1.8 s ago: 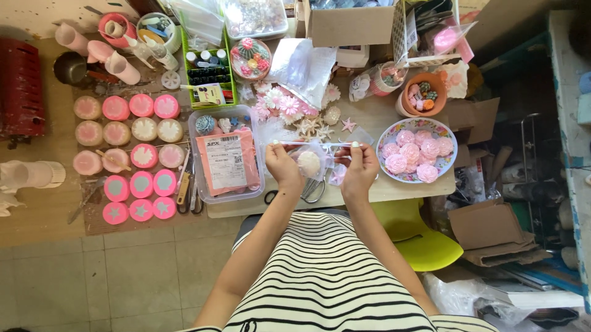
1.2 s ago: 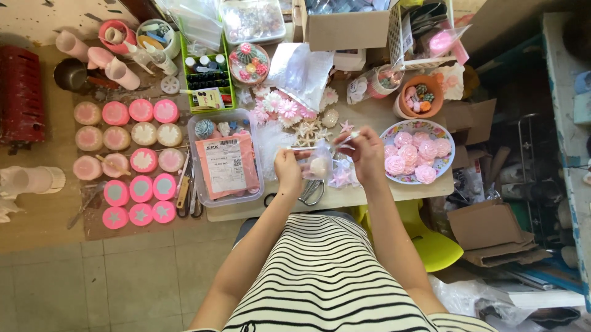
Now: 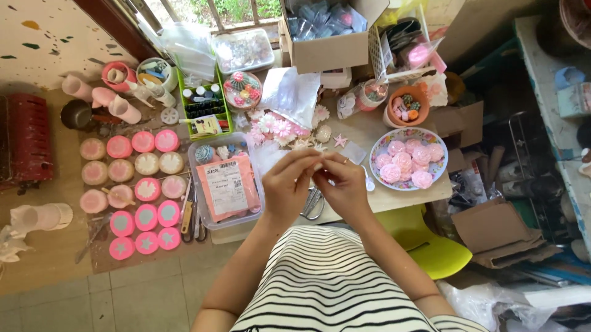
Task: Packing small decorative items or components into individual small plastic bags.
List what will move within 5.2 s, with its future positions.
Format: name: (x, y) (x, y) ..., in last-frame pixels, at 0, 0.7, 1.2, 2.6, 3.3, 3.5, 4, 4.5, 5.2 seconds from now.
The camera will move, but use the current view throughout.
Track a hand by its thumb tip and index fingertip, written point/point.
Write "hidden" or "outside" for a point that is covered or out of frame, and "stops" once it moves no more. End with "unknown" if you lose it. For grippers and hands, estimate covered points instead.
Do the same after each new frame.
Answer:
sheer drawstring bag with cream shell ornament: hidden (327, 177) (311, 166) (314, 186) (311, 182) (313, 182) (314, 183) (308, 176) (311, 177)
left hand: (315, 163)/(317, 157) (333, 178)/(336, 175) (321, 162)/(322, 160) (314, 177)/(311, 152) (307, 163)/(306, 164) (310, 165)/(308, 164) (313, 166)/(315, 163) (306, 158)/(306, 158) (307, 163)/(311, 158)
right hand: (315, 176)/(312, 160) (378, 155)/(373, 142) (367, 183)/(364, 176) (325, 159)/(326, 144) (318, 169)/(327, 164) (320, 164)/(327, 161) (320, 158)/(336, 150) (315, 165)/(310, 155) (317, 168)/(312, 158)

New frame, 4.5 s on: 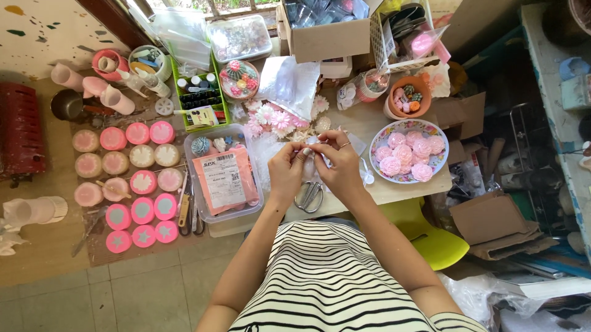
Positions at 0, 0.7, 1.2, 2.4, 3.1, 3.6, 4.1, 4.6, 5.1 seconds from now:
sheer drawstring bag with cream shell ornament: (309, 167) (312, 168) (309, 171) (301, 167) (296, 171) (285, 180) (284, 172) (273, 176) (287, 176)
left hand: (307, 149)/(307, 149) (308, 154)/(312, 149) (304, 152)/(309, 150) (282, 144)/(287, 145) (272, 149)/(275, 154) (263, 168)/(266, 168) (252, 161)/(256, 162) (250, 147)/(254, 148) (293, 156)/(284, 131)
right hand: (316, 156)/(311, 146) (318, 159)/(313, 149) (320, 163)/(316, 153) (340, 155)/(342, 153) (342, 157)/(345, 158) (318, 161)/(317, 157) (303, 156)/(302, 156) (283, 170)/(281, 167) (292, 159)/(291, 161)

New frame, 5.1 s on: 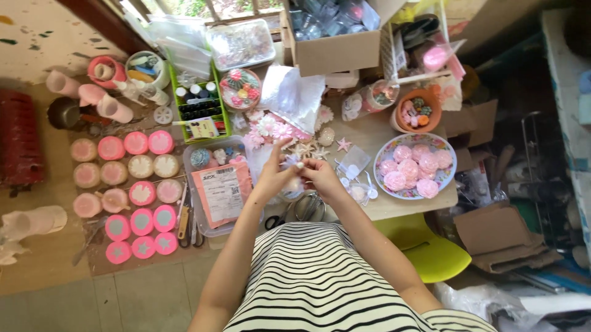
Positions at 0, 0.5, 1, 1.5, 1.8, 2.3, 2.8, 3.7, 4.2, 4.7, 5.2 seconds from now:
sheer drawstring bag with cream shell ornament: (292, 185) (285, 196) (286, 197) (288, 191) (291, 191) (303, 187) (324, 191) (321, 188) (320, 190) (329, 194) (328, 196)
small round white tag: (352, 172) (352, 172) (350, 171) (349, 171) (348, 171) (340, 159) (338, 169) (336, 165) (335, 166) (342, 170) (341, 171)
empty sheer drawstring bag: (355, 160) (355, 160) (357, 159) (367, 140) stops
left hand: (299, 167)/(290, 140) (293, 178)/(297, 176) (291, 179)/(292, 180) (291, 171)/(292, 174) (295, 170)/(295, 173) (305, 166)/(303, 164) (331, 166)/(327, 164) (325, 157)/(323, 157) (323, 156)/(325, 152) (331, 162)/(336, 156) (333, 165)/(336, 158)
right hand: (298, 168)/(296, 169) (300, 176)/(300, 171) (341, 175)/(347, 167) (352, 166)/(352, 162) (350, 174)/(351, 166) (346, 159)/(348, 156) (349, 171)/(348, 161) (366, 150)/(369, 149) (353, 166)/(362, 172) (341, 178)/(352, 156) (340, 181)/(346, 161)

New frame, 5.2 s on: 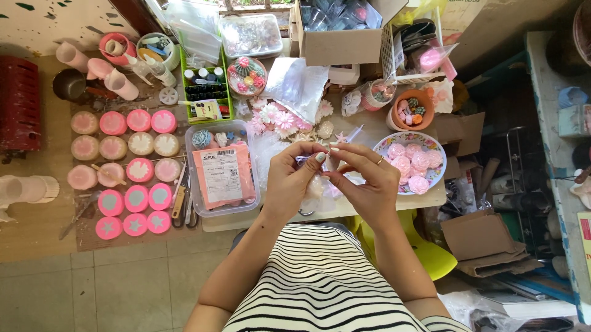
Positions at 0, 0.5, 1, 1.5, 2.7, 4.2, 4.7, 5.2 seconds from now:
sheer drawstring bag with cream shell ornament: (316, 186) (315, 187) (315, 188) (315, 187) (313, 167) (321, 173) (321, 178) (323, 169)
left hand: (321, 157)/(325, 152) (321, 158)/(324, 155) (322, 158)/(325, 159) (322, 157)/(324, 156) (314, 171)/(310, 161) (325, 165)/(310, 147) (319, 166)/(306, 145) (305, 162)/(311, 154)
right hand: (327, 171)/(334, 151) (326, 174)/(332, 153) (327, 173)/(333, 153) (331, 163)/(333, 152) (343, 153)/(344, 154) (348, 164)/(347, 157) (337, 170)/(335, 167) (348, 153)/(346, 147)

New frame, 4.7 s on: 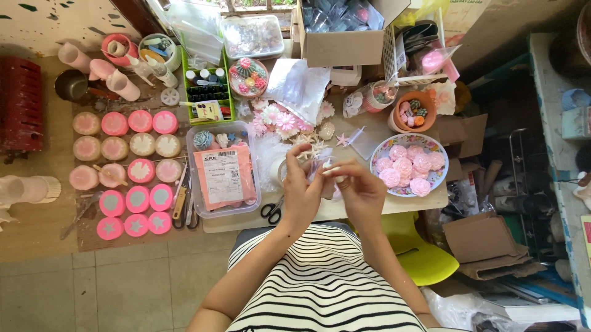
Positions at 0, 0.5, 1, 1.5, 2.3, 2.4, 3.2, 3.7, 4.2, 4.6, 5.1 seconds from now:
sheer drawstring bag with cream shell ornament: (323, 180) (325, 170) (327, 162) (327, 161) (331, 174) (330, 174) (332, 176) (327, 173) (325, 182) (326, 179) (324, 175)
left hand: (321, 168)/(308, 146) (307, 163)/(313, 155) (284, 151)/(287, 150) (304, 158)/(315, 152) (329, 160)/(331, 153) (328, 163)/(332, 153) (325, 170)/(326, 161) (325, 165)/(323, 151) (317, 162)/(327, 159) (323, 159)/(322, 159) (319, 157)/(317, 158)
right hand: (339, 172)/(337, 169) (350, 155)/(348, 149) (353, 154)/(353, 147) (355, 155)/(355, 148) (339, 160)/(338, 153) (337, 161)/(336, 154) (345, 158)/(346, 155) (346, 161)/(346, 158) (334, 163)/(334, 162) (334, 157)/(336, 154) (331, 164)/(325, 153)

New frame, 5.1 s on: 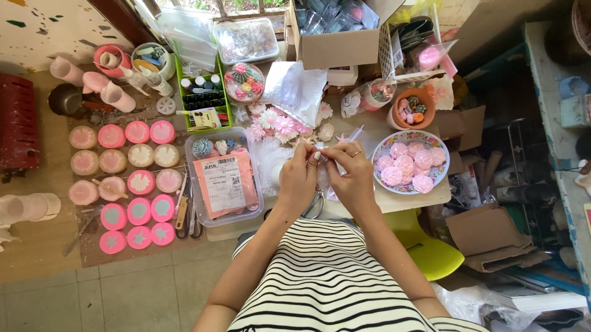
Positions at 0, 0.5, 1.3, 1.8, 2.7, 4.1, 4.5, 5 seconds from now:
sheer drawstring bag with cream shell ornament: (322, 172) (320, 175) (316, 171) (314, 167) (331, 177) hidden hidden (365, 177)
empty sheer drawstring bag: (356, 135) (356, 135) (356, 135) (356, 135) (356, 135) (337, 151) (329, 158) (321, 160)
left hand: (316, 153)/(315, 154) (312, 151)/(311, 151) (296, 143)/(300, 147) (282, 143)/(290, 144) (320, 145)/(325, 145) (320, 159)/(322, 162) (319, 160)/(323, 166) (313, 167)/(309, 178)
right hand: (328, 160)/(322, 149) (326, 165)/(323, 159) (344, 159)/(345, 155) (351, 161)/(360, 156) (318, 194)/(322, 174) (342, 166)/(342, 159) (323, 171)/(323, 156) (324, 171)/(320, 164)

